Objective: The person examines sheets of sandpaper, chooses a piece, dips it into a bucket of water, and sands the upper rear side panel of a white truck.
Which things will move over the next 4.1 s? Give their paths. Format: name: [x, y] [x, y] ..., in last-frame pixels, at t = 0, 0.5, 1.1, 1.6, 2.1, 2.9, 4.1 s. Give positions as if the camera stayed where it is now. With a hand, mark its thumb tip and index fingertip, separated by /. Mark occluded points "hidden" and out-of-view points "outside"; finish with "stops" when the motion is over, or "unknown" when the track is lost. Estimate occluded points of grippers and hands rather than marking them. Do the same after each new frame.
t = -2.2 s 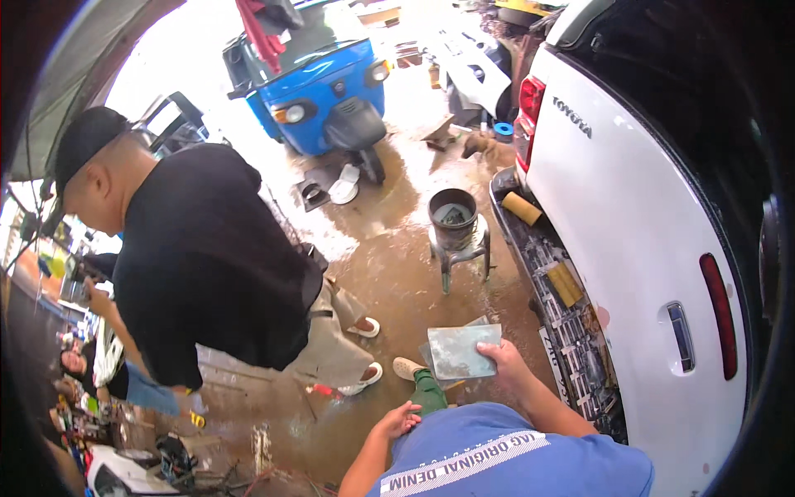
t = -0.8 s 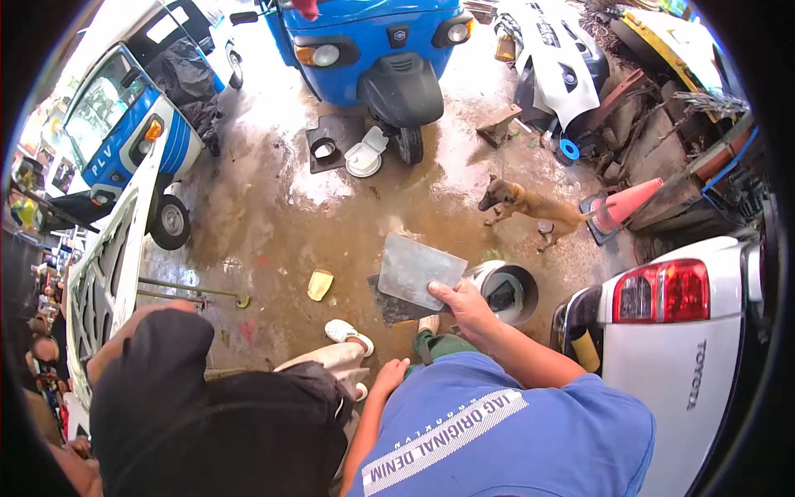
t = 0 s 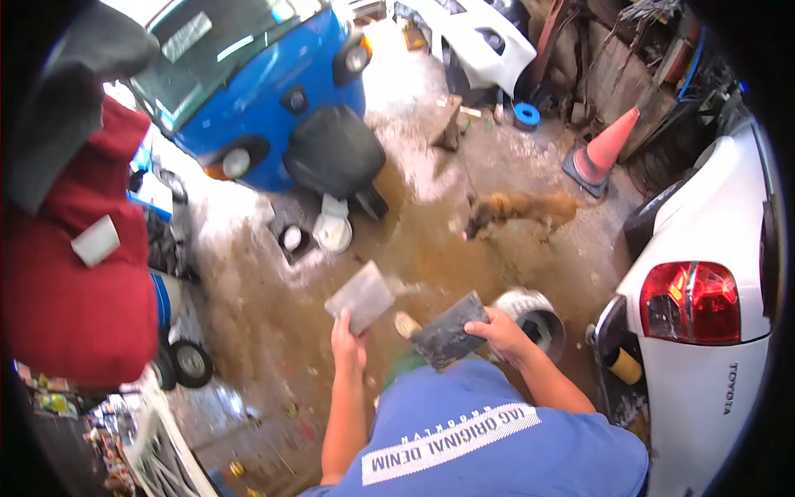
light gray sandpaper sheet: [360, 298] [299, 194] [226, 51] [249, 33] hidden hidden hidden
dark gray sandpaper sheet: [450, 332] [402, 242] [450, 129] [430, 150] [406, 129] [409, 130] [398, 146]
left hand: [344, 313]/[349, 305] [289, 213]/[294, 208] [224, 68]/[221, 66] [235, 44]/[235, 43] [235, 44]/[225, 40] [236, 40]/[227, 34] [392, 135]/[405, 134]
right hand: [467, 325]/[458, 321] [431, 235]/[420, 227] [472, 131]/[469, 124] [446, 158]/[454, 152] [417, 142]/[416, 142] [418, 147]/[410, 162] [398, 155]/[410, 156]

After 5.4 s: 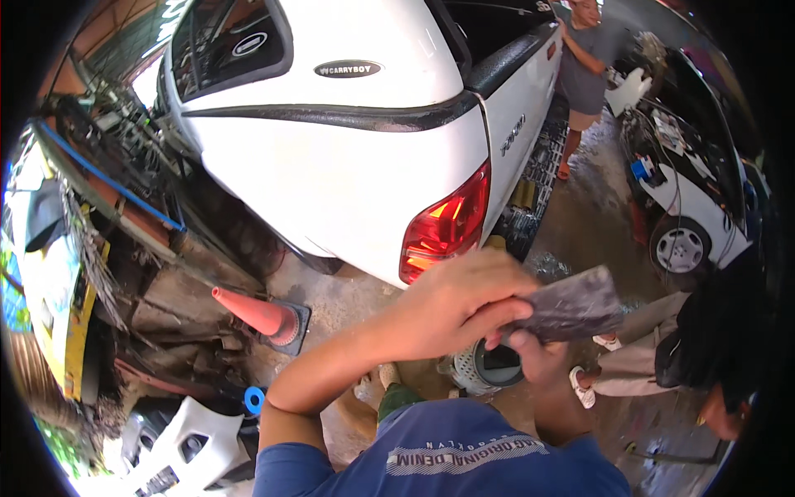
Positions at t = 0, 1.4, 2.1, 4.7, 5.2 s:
dark gray sandpaper sheet: [565, 307] [379, 58] [383, 72] [376, 128] [412, 289]
left hand: [514, 311]/[526, 287] [235, 76]/[220, 75] [222, 89]/[219, 102] [232, 89]/[231, 85] [226, 94]/[225, 93]
right hand: [512, 334]/[506, 304] [359, 101]/[366, 95] [381, 91]/[387, 88] [371, 134]/[386, 112] [395, 307]/[434, 283]

